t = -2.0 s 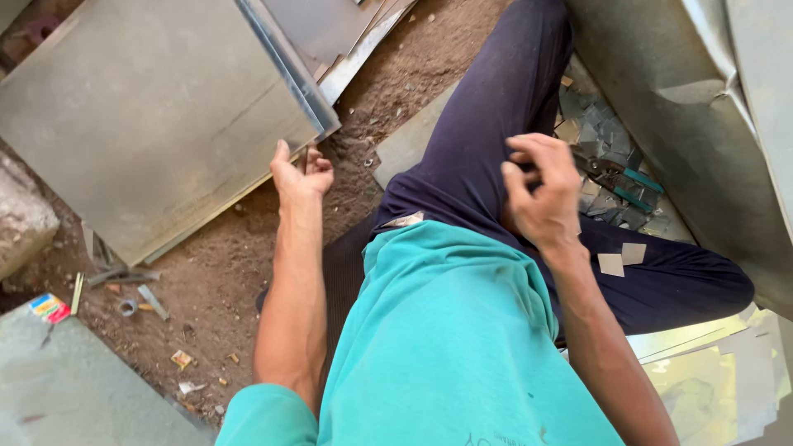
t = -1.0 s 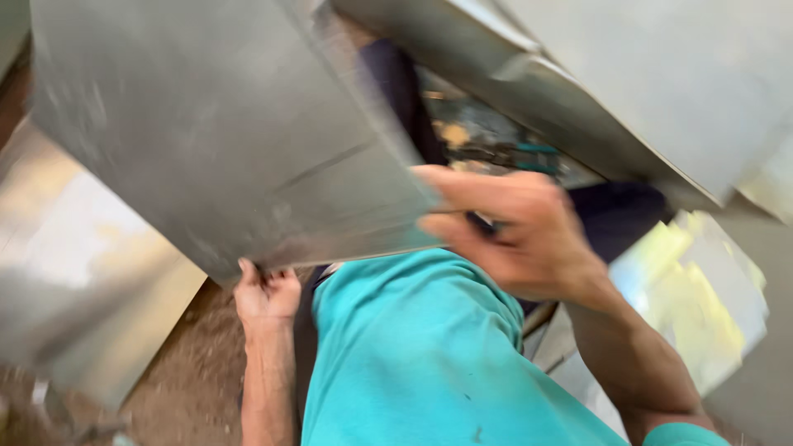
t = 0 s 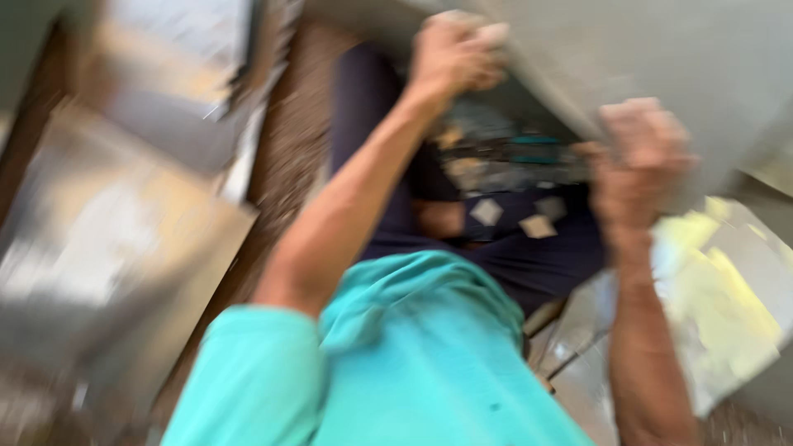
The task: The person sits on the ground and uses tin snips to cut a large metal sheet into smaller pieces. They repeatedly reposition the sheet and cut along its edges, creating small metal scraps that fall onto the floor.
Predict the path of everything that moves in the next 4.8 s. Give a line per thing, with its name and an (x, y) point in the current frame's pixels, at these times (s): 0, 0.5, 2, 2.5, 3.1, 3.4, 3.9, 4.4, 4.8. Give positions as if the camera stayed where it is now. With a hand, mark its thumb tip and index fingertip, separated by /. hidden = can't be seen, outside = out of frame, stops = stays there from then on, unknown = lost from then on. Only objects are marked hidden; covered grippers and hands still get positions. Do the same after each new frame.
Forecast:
dull gray metal sheet: (644, 62) (456, 140) (456, 140) hidden hidden hidden hidden hidden hidden
shiny metal sheet with white stains: (111, 266) (83, 270) (148, 249) (673, 45) outside outside outside stops
shiny metal sheet with golden sheen: hidden hidden (146, 205) (146, 205) (146, 205) (146, 205) (146, 205) (74, 258) (73, 236)
left hand: (499, 12)/(496, 32) (227, 219)/(250, 211) (215, 344)/(252, 320) (381, 122)/(395, 118) (617, 29)/(611, 72) (619, 44)/(609, 85) (278, 207)/(291, 203) (162, 234)/(182, 234) (149, 225)/(156, 224)
right hand: (577, 145)/(612, 114) (436, 153)/(434, 131) (289, 236)/(269, 220) (734, 240)/(748, 237) (746, 144)/(740, 141) (765, 133)/(756, 132) (613, 131)/(612, 123) (451, 138)/(442, 125) (432, 191)/(423, 177)

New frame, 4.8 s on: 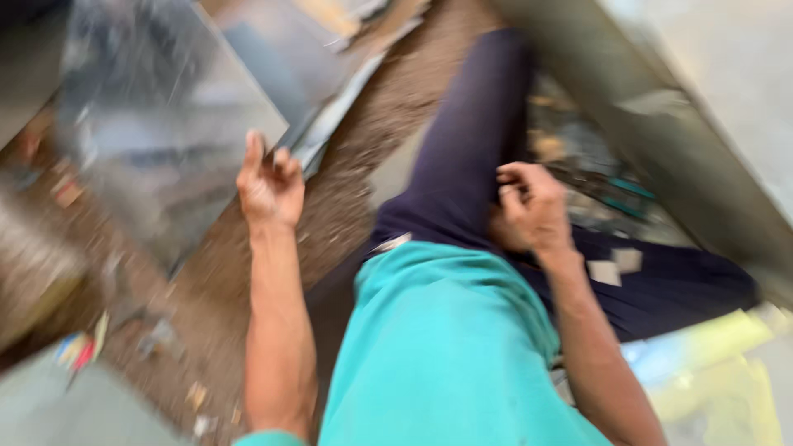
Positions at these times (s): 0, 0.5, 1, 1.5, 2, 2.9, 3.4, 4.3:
tin snips with teal handles: (603, 188) (603, 188) (606, 175) (702, 313) (643, 317) (655, 305) (637, 336) (594, 350)
shiny metal sheet with golden sheen: (167, 130) (288, 78) (393, 90) stops
left hand: (240, 136)/(245, 137) (398, 88)/(409, 106) (584, 258)/(617, 244) (613, 253)/(652, 257) (661, 226)/(698, 234) (771, 310)/(736, 281) (773, 315)/(731, 335) (694, 308)/(644, 329)
right hand: (503, 182)/(500, 166) (628, 226)/(641, 205) (633, 204)/(665, 190) (707, 324)/(701, 332) (652, 329)/(662, 344) (674, 337)/(677, 343) outside (757, 348)/(766, 340)

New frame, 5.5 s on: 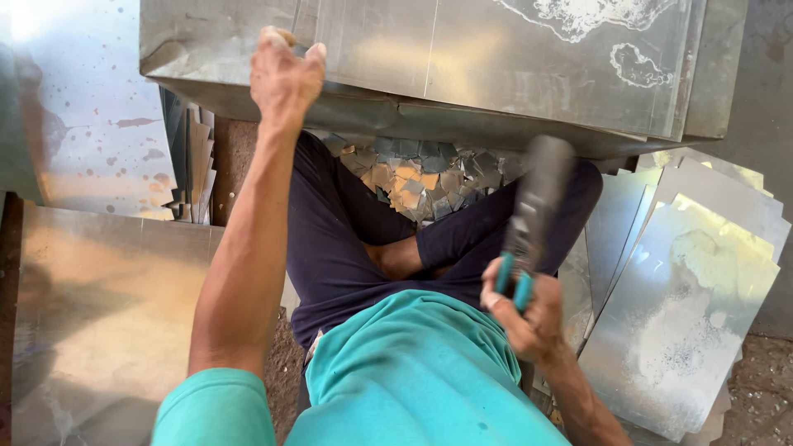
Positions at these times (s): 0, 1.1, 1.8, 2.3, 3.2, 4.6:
tin snips with teal handles: (527, 235) (444, 223) (449, 232) (520, 250) (515, 237) (452, 237)
shiny metal sheet with white stains: (496, 52) (481, 103) (497, 120) (428, 116) (415, 113) (478, 125)
left hand: (311, 43)/(294, 47) (406, 173)/(408, 170) (399, 106)/(396, 139) (502, 179)/(502, 178) (487, 157)/(486, 163) (405, 176)/(408, 174)
right hand: (492, 296)/(487, 279) (445, 284)/(429, 255) (451, 285)/(451, 285) (498, 303)/(485, 271) (529, 279)/(531, 283) (452, 296)/(435, 264)

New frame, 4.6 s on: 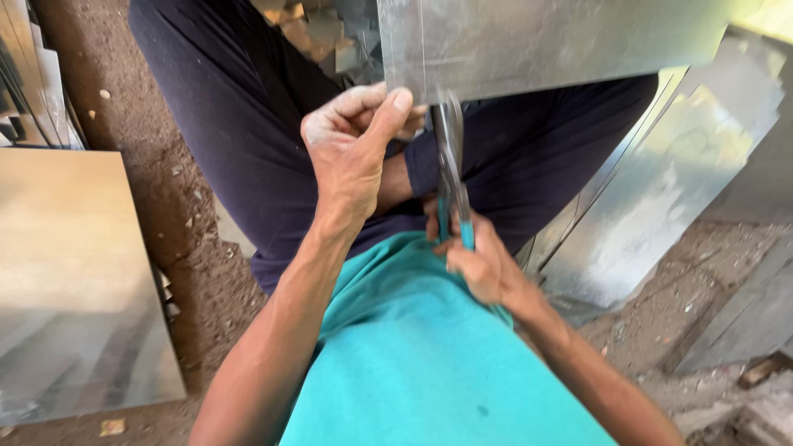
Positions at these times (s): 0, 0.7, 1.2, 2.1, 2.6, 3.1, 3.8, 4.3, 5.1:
tin snips with teal handles: (452, 180) (448, 168) (454, 164) (539, 193) (529, 194) (503, 200) (442, 182) (439, 174) (435, 177)
shiny metal sheet with white stains: (551, 43) (552, 55) (564, 56) (442, 34) (432, 21) (396, 17) (566, 58) (549, 59) (544, 60)
left hand: (399, 104)/(402, 96) (414, 108)/(414, 100) outside/(399, 48) (558, 135)/(550, 125) (551, 101)/(542, 106) (287, 23)/(318, 21) (386, 121)/(387, 105) (399, 126)/(397, 111) (366, 16)/(358, 59)
right hand: (453, 258)/(428, 211) (455, 241)/(438, 220) (452, 240)/(448, 235) (513, 247)/(503, 212) (533, 243)/(535, 238) (508, 254)/(503, 250) (451, 267)/(424, 235) (450, 257)/(425, 214) (454, 248)/(449, 243)

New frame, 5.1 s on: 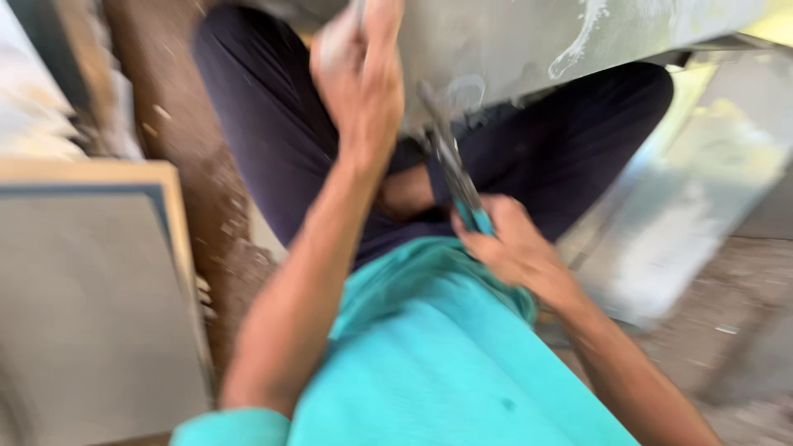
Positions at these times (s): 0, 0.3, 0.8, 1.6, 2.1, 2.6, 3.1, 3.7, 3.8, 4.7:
tin snips with teal handles: (452, 167) (540, 190) (554, 186) (560, 203) (509, 197) (485, 162) (485, 162) (549, 201) (554, 187) (543, 205)
shiny metal sheet with white stains: (558, 47) (393, 11) (452, 35) (408, 15) (536, 38) (592, 53) (582, 59) (424, 32) (438, 29) outside
left hand: (387, 8)/(380, 51) (490, 105)/(480, 98) (564, 116)/(561, 109) (569, 112)/(547, 98) (366, 55)/(373, 61) (452, 98)/(452, 94) (449, 7)/(435, 55) (565, 117)/(557, 115) (578, 123)/(569, 120) (572, 114)/(555, 111)
right hand: (469, 237)/(464, 234) (526, 262)/(507, 224) (529, 246)/(521, 208) (546, 240)/(543, 232) (509, 257)/(500, 252) (484, 236)/(465, 197) (484, 226)/(479, 228) (518, 265)/(505, 228) (522, 251)/(512, 215) (537, 259)/(533, 256)

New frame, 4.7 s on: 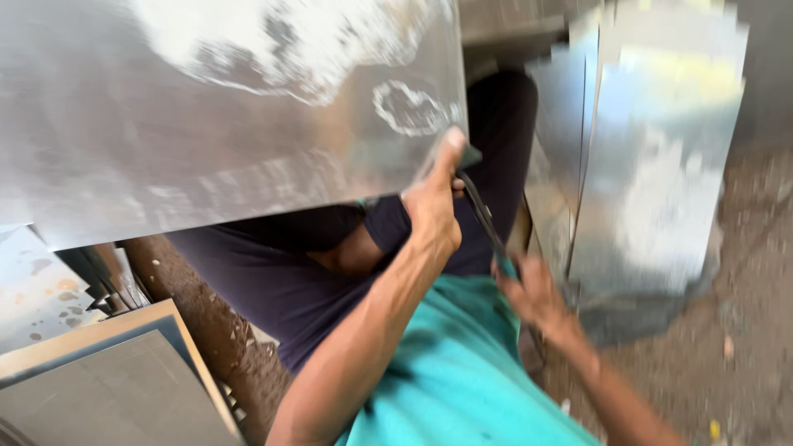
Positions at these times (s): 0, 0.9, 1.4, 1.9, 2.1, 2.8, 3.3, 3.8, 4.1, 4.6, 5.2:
tin snips with teal handles: (486, 223) (477, 223) (486, 228) (447, 221) (411, 245) (381, 222) (435, 238) (473, 213) (471, 207) (473, 206) (459, 237)
scratched shiny metal sheet: hidden outside outside outside (395, 26) (416, 69) (368, 123) (288, 138) (288, 147) (256, 137) (327, 135)
left hand: (456, 146)/(446, 145) outside (290, 121)/(242, 82) (278, 174)/(267, 172) (291, 205)/(279, 194) (304, 208)/(304, 201) (282, 168)/(321, 178) (437, 166)/(441, 157) (436, 167)/(439, 156) (408, 143)/(417, 147) (214, 215)/(227, 220)
right hand: (499, 276)/(498, 273) (483, 280)/(479, 276) (501, 274)/(492, 265) (460, 282)/(450, 276) (438, 306)/(419, 288) (410, 289)/(399, 279) (473, 283)/(457, 269) (474, 288)/(457, 248) (475, 280)/(461, 260) (508, 258)/(508, 253) (482, 292)/(474, 290)

